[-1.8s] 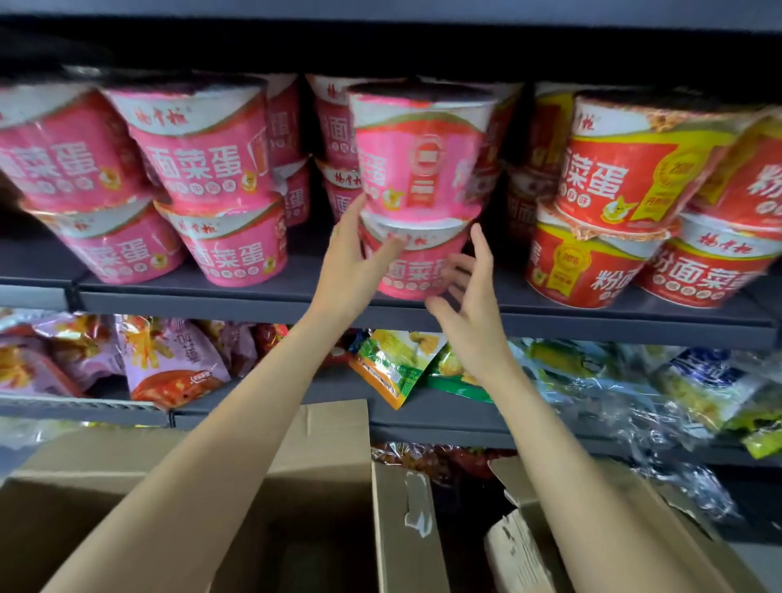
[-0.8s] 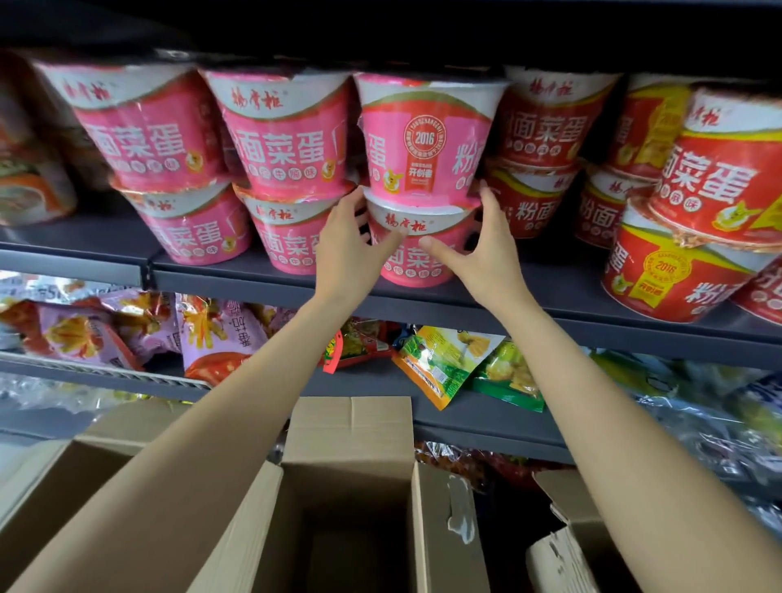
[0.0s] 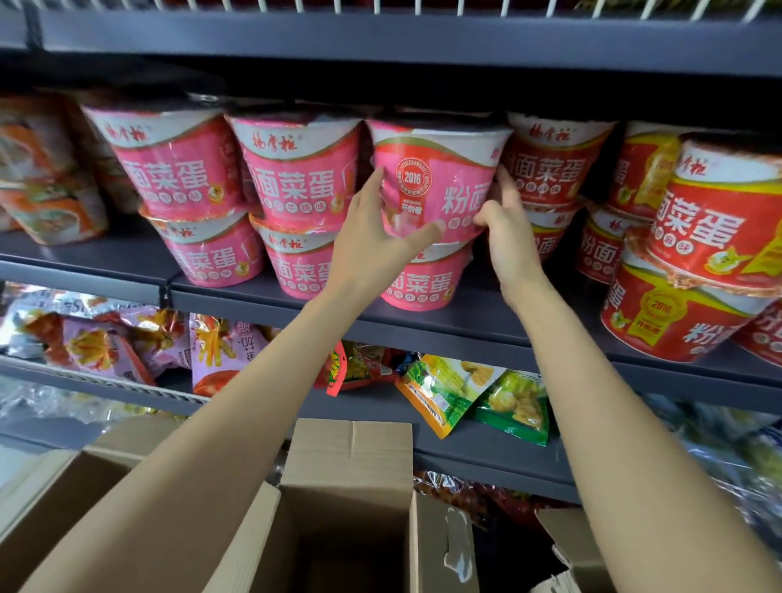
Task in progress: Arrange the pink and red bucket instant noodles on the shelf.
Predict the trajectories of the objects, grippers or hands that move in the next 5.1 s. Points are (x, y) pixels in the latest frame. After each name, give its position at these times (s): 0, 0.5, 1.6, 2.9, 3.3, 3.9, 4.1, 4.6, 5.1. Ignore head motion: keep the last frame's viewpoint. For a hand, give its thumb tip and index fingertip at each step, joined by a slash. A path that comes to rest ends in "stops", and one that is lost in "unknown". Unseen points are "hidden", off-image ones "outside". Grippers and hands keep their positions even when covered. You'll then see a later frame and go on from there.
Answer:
red instant noodle bucket: (545, 230) (545, 230) (545, 230) (518, 240) (519, 238) (520, 232) (537, 233) (535, 240) (546, 239)
left hand: (447, 218)/(389, 162) (453, 217)/(402, 168) (400, 240)/(382, 184) (434, 316)/(420, 295) (464, 333)/(471, 309) (463, 321)/(476, 297) (533, 237)/(542, 192) (544, 184)/(530, 168) (526, 220)/(522, 164)
right hand: (469, 209)/(485, 164) (447, 217)/(504, 158) (421, 221)/(484, 165) (543, 224)/(558, 198) (538, 214)/(557, 192) (536, 207)/(554, 188) (556, 194)/(580, 146) (545, 201)/(583, 143) (551, 205)/(591, 154)

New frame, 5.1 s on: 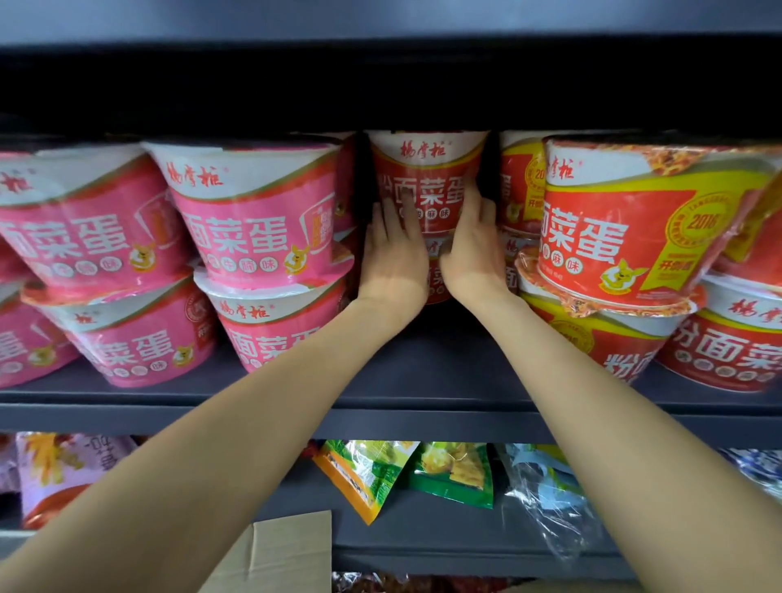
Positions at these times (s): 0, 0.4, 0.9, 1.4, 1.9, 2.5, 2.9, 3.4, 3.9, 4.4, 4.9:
red instant noodle bucket: (425, 181) (429, 179) (428, 179) (470, 127) (470, 127) (470, 127) hidden hidden hidden hidden hidden
red instant noodle bucket: (434, 269) (436, 266) (430, 266) (471, 250) (471, 250) (471, 250) hidden hidden hidden hidden hidden
red instant noodle bucket: (638, 224) (638, 224) (638, 224) (638, 224) (638, 224) (512, 217) (446, 216) (433, 217) stops
red instant noodle bucket: (599, 336) (599, 336) (599, 336) (599, 336) (598, 341) (482, 344) (435, 333) stops
left hand: (413, 249)/(395, 187) (419, 257)/(414, 194) (410, 305)/(414, 237) (418, 365)/(431, 296) (609, 365)/(535, 310) (519, 324)/(455, 254) (420, 347)/(383, 271) (411, 348)/(379, 274) (429, 278)/(378, 210) (449, 281)/(371, 196) (436, 294)/(380, 208)
right hand: (437, 230)/(468, 169) (438, 241)/(460, 182) (445, 305)/(440, 230) (561, 365)/(531, 336) (698, 395)/(706, 332) (543, 386)/(578, 290) (469, 335)/(525, 265) (437, 336)/(495, 265) (476, 261)/(525, 192) (447, 289)/(500, 189) (454, 287)/(505, 201)

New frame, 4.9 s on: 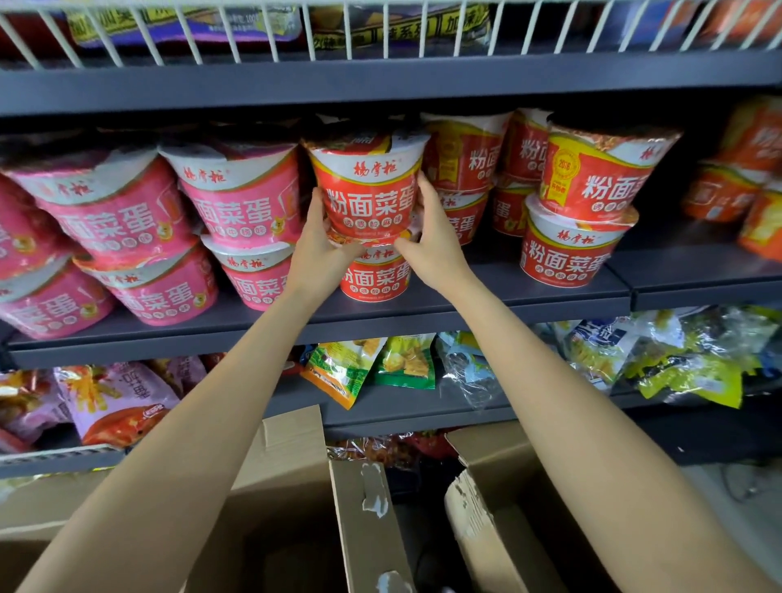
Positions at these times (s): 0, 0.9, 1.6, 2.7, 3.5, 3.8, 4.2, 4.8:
red instant noodle bucket: (462, 215) (443, 216) (447, 213) (435, 212) (438, 216) (445, 217) stops
left hand: (372, 242)/(331, 185) (378, 243)/(366, 244) stops
right hand: (385, 236)/(415, 175) (452, 206)/(465, 183) (456, 191)/(483, 163) (432, 173)/(494, 151) (433, 181)/(492, 154) (434, 176)/(492, 149) (456, 192)/(501, 149) (462, 194)/(458, 190)

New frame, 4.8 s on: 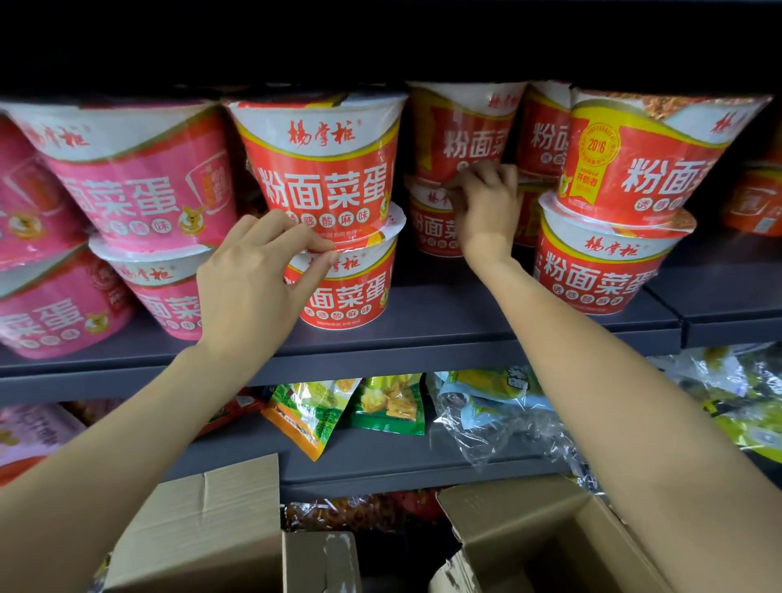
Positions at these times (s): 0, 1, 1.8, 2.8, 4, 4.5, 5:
red instant noodle bucket: (462, 131) (451, 128) (452, 129) (499, 122) hidden hidden hidden
red instant noodle bucket: (436, 220) (434, 214) (426, 218) (488, 211) hidden hidden hidden
red instant noodle bucket: (648, 159) (648, 159) (648, 159) (648, 159) (490, 162) (509, 157) (511, 163)
red instant noodle bucket: (604, 262) (604, 262) (604, 262) (604, 262) (492, 274) (513, 275) (513, 275)
left hand: (334, 243)/(318, 247) (329, 247)/(317, 248) (332, 244)/(318, 249) (581, 247)/(566, 194) (464, 262)/(444, 234) (524, 207)/(456, 131) (489, 247)/(443, 156)
right hand: (459, 193)/(454, 188) (421, 162)/(513, 121) (410, 161)/(492, 136) (716, 237)/(721, 217) (491, 232)/(535, 200) (522, 198)/(543, 154) (510, 225)/(563, 160)

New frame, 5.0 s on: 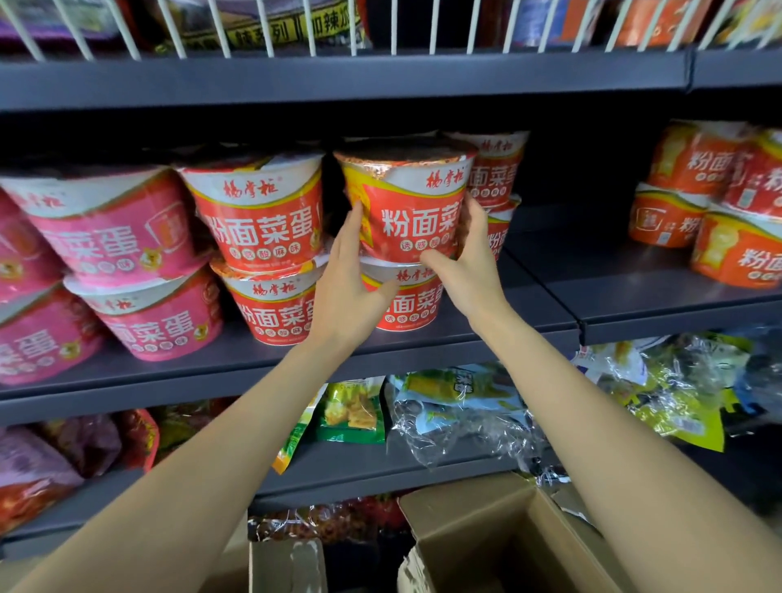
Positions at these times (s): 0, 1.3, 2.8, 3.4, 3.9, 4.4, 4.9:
red instant noodle bucket: (407, 202) (404, 200) (391, 204) stops
red instant noodle bucket: (492, 169) (492, 169) (489, 180) (516, 192) (520, 194) (520, 197) (514, 196)
red instant noodle bucket: (496, 229) (496, 229) (485, 259) (519, 286) (544, 287) (544, 287) (529, 286)
left hand: (398, 268)/(355, 198) (376, 256)/(348, 204) (398, 269)/(391, 264) (455, 287)/(457, 265) (546, 246)/(517, 193) (568, 241)/(512, 181) (517, 280)/(497, 219)
right hand: (417, 250)/(458, 196) (429, 248)/(452, 203) (508, 235)/(511, 219) (518, 261)/(528, 253) (550, 219)/(566, 180) (580, 213)/(583, 181) (558, 248)/(580, 218)

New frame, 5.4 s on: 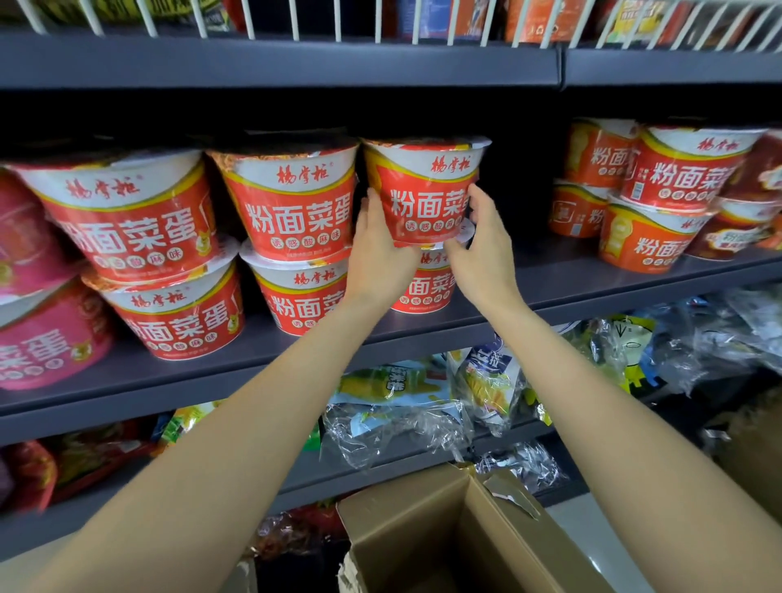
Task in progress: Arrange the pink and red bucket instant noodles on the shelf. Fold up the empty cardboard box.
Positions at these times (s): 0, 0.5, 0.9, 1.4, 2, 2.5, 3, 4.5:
left hand: (427, 235)/(382, 185) (424, 253)/(399, 202) (220, 431)/(249, 382) outside outside outside unknown
right hand: (440, 232)/(466, 186) (439, 239)/(460, 193) (309, 414)/(303, 368) outside outside outside unknown

